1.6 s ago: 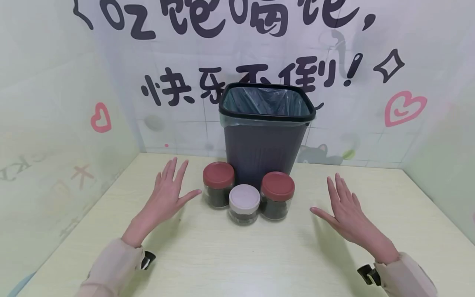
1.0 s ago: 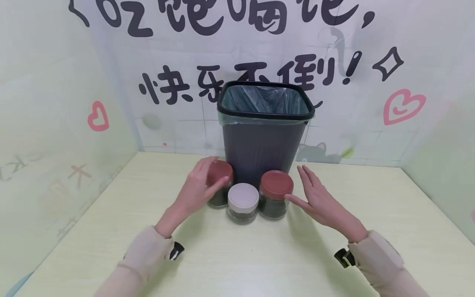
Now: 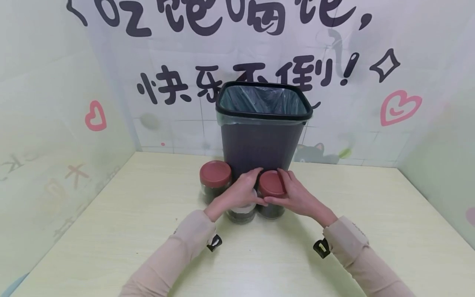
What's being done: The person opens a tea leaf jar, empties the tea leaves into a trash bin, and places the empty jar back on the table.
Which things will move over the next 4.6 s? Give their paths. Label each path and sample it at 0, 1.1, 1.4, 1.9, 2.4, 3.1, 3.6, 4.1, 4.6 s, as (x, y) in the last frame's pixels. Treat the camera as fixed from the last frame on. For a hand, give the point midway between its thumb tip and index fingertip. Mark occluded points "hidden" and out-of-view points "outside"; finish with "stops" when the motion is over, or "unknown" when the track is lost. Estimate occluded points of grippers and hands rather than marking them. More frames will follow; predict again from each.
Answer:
clear glass tea jar: (271, 203) (273, 220) (271, 228) (265, 236) (260, 239) stops
red jar lid: (273, 183) (275, 202) (273, 209) (267, 218) (262, 220) stops
left hand: (259, 186) (265, 206) (263, 214) (256, 225) (254, 229) stops
right hand: (265, 183) (266, 203) (261, 211) (256, 220) (249, 220) stops

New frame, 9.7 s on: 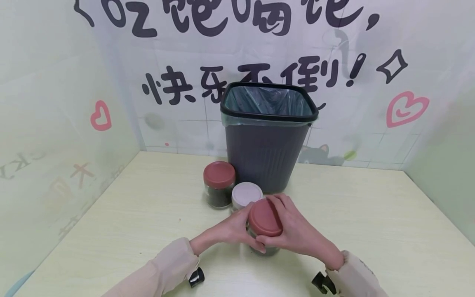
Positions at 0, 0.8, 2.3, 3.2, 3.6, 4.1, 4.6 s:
red jar lid: (266, 217) (266, 216) (299, 200) (306, 210) (306, 207) stops
right hand: (254, 216) (253, 216) (289, 197) (298, 210) (296, 209) (296, 206) (297, 196)

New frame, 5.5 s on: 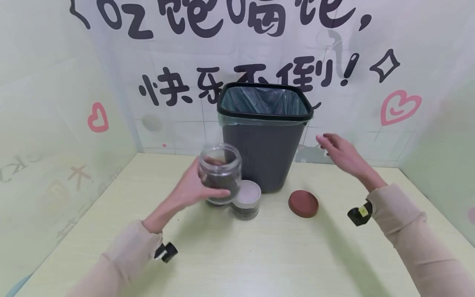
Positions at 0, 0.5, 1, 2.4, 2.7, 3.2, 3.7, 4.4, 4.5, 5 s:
clear glass tea jar: (220, 174) (191, 116) (201, 84) (233, 70) (237, 69) (239, 65) (241, 64) (247, 70) (247, 71) (249, 78)
left hand: (216, 173) (186, 118) (192, 87) (224, 66) (228, 66) (236, 60) (240, 60) (246, 69) (247, 70) (246, 80)
right hand: (312, 136) (306, 107) (294, 109) stops

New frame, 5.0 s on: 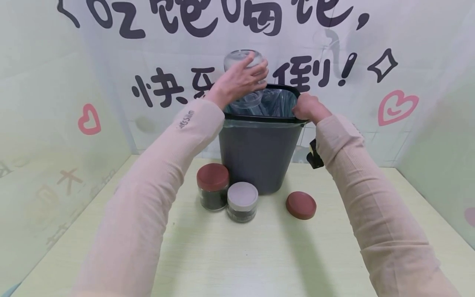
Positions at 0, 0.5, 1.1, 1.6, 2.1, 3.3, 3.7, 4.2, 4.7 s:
clear glass tea jar: (244, 78) (244, 82) (244, 88) (247, 90) (247, 90) (246, 79) (244, 74) (234, 75) (215, 65)
left hand: (242, 81) (236, 81) (245, 88) (247, 93) (250, 91) (240, 76) (243, 72) (228, 74) (207, 68)

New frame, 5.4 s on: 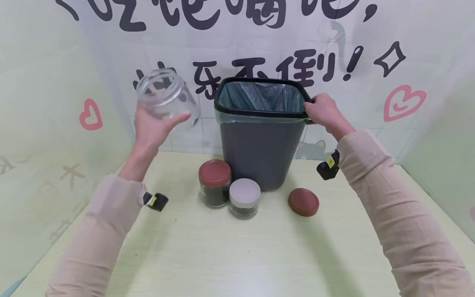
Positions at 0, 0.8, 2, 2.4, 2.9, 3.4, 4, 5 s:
clear glass tea jar: (169, 99) (216, 169) (282, 212) (286, 213) (292, 208) (299, 199) (300, 192) (302, 188)
red jar lid: (304, 201) (304, 201) (304, 201) (304, 201) (304, 201) (311, 196) (314, 192) (318, 190)
left hand: (166, 99) (211, 172) (273, 213) (276, 212) (282, 210) (284, 203) (282, 195) (285, 192)

